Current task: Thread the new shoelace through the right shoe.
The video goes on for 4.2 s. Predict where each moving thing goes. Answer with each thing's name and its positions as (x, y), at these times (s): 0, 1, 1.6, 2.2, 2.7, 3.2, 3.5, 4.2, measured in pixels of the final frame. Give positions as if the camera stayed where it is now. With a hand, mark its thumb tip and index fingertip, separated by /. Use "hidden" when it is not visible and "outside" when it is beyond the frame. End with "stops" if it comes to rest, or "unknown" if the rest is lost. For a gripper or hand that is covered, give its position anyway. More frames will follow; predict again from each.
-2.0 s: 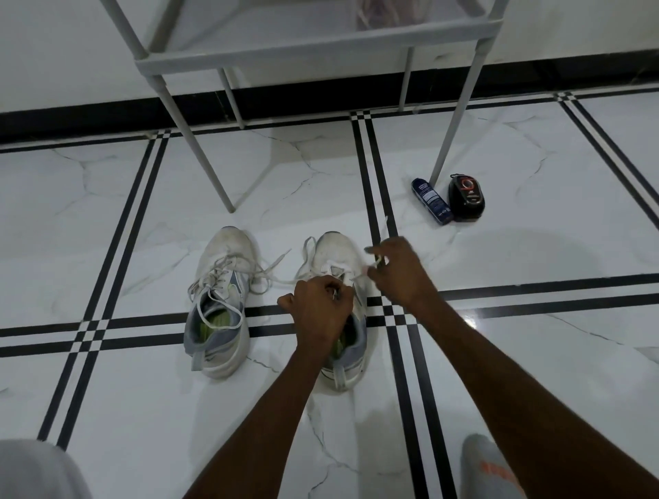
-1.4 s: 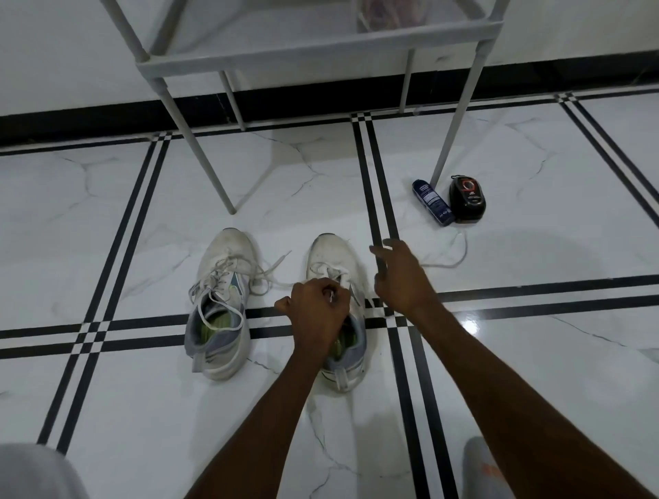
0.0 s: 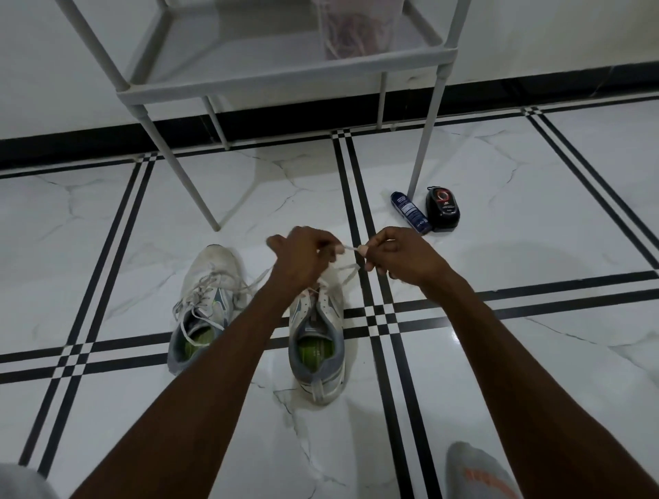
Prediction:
white shoelace: (345, 265) (319, 265) (305, 274) (305, 284) (310, 285) (310, 285) (288, 286) (296, 291)
left hand: (337, 243)/(342, 250) (306, 241)/(310, 245) (316, 306)/(309, 295) (295, 298)/(300, 293) (292, 287)/(305, 294) (300, 296)/(303, 296) (167, 277)/(161, 260) (268, 279)/(262, 266)
right hand: (362, 246)/(368, 251) (339, 259)/(343, 261) (316, 282)/(320, 285) (318, 293)/(314, 295) (312, 292)/(313, 297) (307, 295)/(310, 303) (315, 297)/(314, 298) (314, 299)/(314, 300)

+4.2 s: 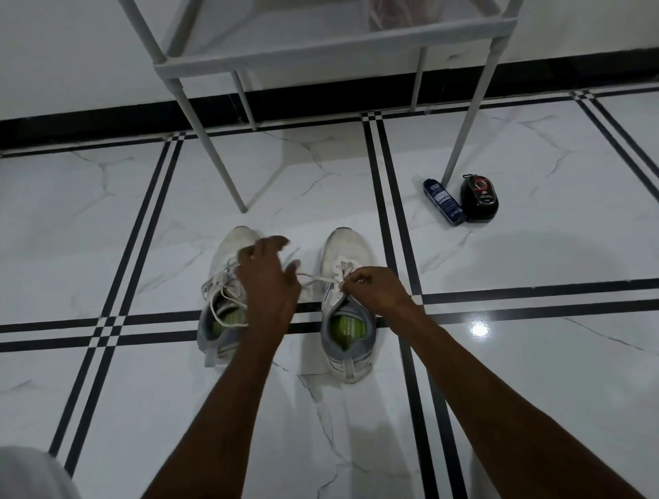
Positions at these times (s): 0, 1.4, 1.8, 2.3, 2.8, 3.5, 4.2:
white shoelace: (324, 277) (346, 275) (306, 260) (312, 252) (310, 248) (312, 276) (340, 272)
left hand: (297, 264)/(291, 250) (325, 293)/(321, 292) (279, 241)/(283, 266) (277, 252)/(277, 279) (273, 251)/(273, 278) (296, 244)/(293, 260) (329, 261)/(330, 262)
right hand: (342, 286)/(341, 287) (370, 272)/(364, 264) (326, 264)/(320, 271) (339, 240)/(327, 232) (327, 244)/(328, 211) (314, 256)/(307, 262) (351, 305)/(360, 289)

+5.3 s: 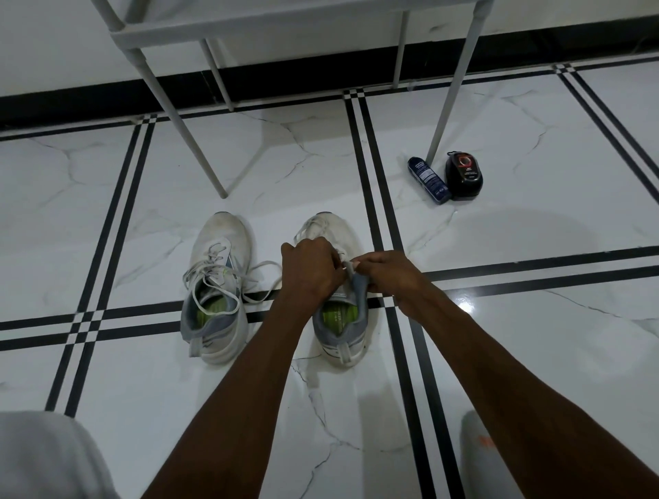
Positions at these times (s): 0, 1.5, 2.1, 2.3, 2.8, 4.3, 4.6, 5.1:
white shoelace: (338, 252) (335, 253) (338, 260) (360, 252) (365, 265) (335, 260) (345, 254) (359, 242)
left hand: (343, 259)/(337, 263) (339, 253)/(334, 280) (333, 269)/(332, 284) (333, 270)/(333, 287) (328, 272)/(329, 289) (319, 284)/(307, 263) (350, 263)/(340, 238) (359, 234)/(363, 231)
right hand: (356, 266)/(352, 267) (352, 261)/(350, 266) (346, 270)/(345, 271) (448, 200)/(443, 197) (391, 250)/(391, 257) (350, 261)/(351, 268) (348, 231)/(358, 243) (365, 221)/(370, 227)

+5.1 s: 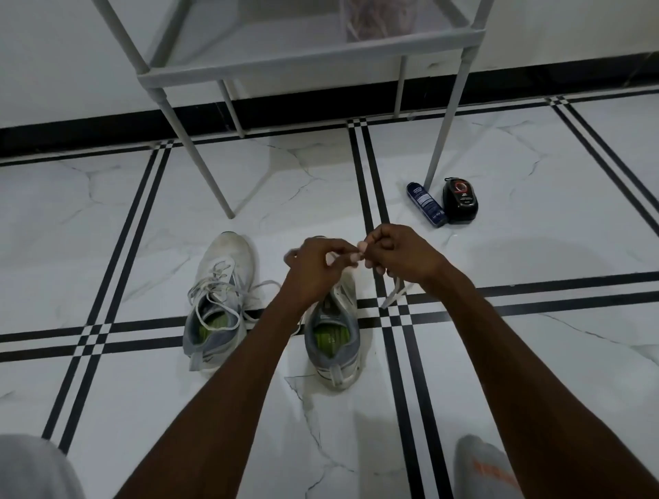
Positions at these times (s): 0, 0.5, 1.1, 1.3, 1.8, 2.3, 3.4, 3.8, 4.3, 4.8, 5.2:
white sneaker with green insole: (332, 314) (332, 314) (332, 314) (332, 314) (326, 300) (333, 295) stops
white shoelace: (355, 262) (331, 260) (323, 272) (324, 275) (313, 270) (318, 267) (305, 272) (322, 269) (319, 272) (324, 273) (303, 278)
left hand: (355, 254)/(359, 252) (307, 236)/(313, 234) (316, 237)/(320, 243) (313, 250)/(302, 247) (314, 283)/(317, 284) (315, 275)/(321, 275) (232, 269)/(233, 260) (320, 272)/(320, 279) (319, 274)/(316, 269) (324, 277)/(322, 283) (242, 279)/(238, 262)
right hand: (360, 242)/(366, 248) (360, 245)/(367, 252) (335, 254)/(334, 259) (344, 253)/(335, 256) (325, 276)/(326, 279) (328, 273)/(332, 280) (329, 279)/(333, 285) (323, 279)/(324, 283) (322, 281)/(323, 286) (329, 279)/(328, 281) (325, 283)/(327, 284)

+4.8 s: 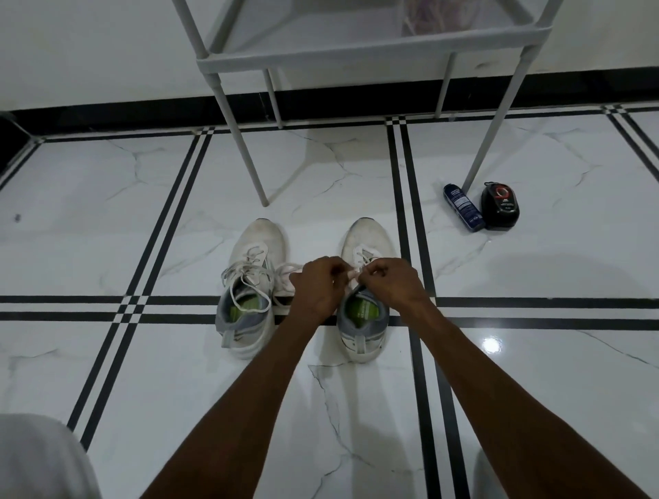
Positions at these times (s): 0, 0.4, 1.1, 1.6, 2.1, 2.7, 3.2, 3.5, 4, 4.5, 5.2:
white shoelace: (355, 268) (334, 271) (360, 268) (362, 266) (320, 236) (315, 234) (310, 264) (315, 253) (323, 248) (369, 254) (372, 255)
left hand: (356, 271)/(352, 277) (275, 266)/(272, 249) (345, 275)/(341, 280) (339, 265)/(341, 279) (295, 227)/(295, 253) (289, 233)/(292, 259) (299, 233)/(300, 257) (300, 232)/(298, 253) (318, 231)/(309, 238) (357, 258)/(359, 260) (373, 275)/(372, 275)
right hand: (359, 274)/(358, 276) (355, 278)/(358, 278) (361, 292)/(376, 265) (382, 275)/(380, 275) (344, 239)/(337, 246) (323, 235)/(324, 213) (310, 247)/(299, 249) (310, 243)/(305, 231) (331, 252)/(330, 237) (369, 275)/(378, 279) (381, 271)/(381, 277)

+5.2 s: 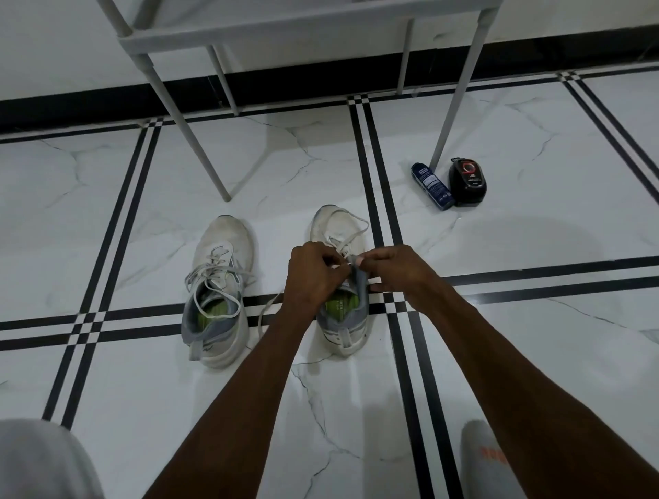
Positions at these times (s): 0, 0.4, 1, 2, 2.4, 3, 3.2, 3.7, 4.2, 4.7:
white shoelace: (344, 244) (344, 246) (348, 248) (346, 254) (352, 258) (336, 250) (335, 247) (354, 223) (363, 233) (331, 237)
left hand: (347, 265)/(346, 265) (343, 262)/(338, 261) (350, 265)/(345, 276) (340, 263)/(337, 275) (340, 264)/(338, 277) (314, 262)/(308, 251) (323, 266)/(313, 250) (339, 227)/(319, 198) (368, 238)/(366, 228) (326, 210)/(328, 218)
right hand: (354, 260)/(356, 266) (355, 262)/(353, 266) (360, 254)/(358, 249) (360, 260)/(361, 255) (382, 269)/(390, 270) (348, 261)/(348, 265) (349, 259)/(352, 263) (376, 218)/(379, 225) (372, 219)/(373, 225) (363, 225)/(366, 226)

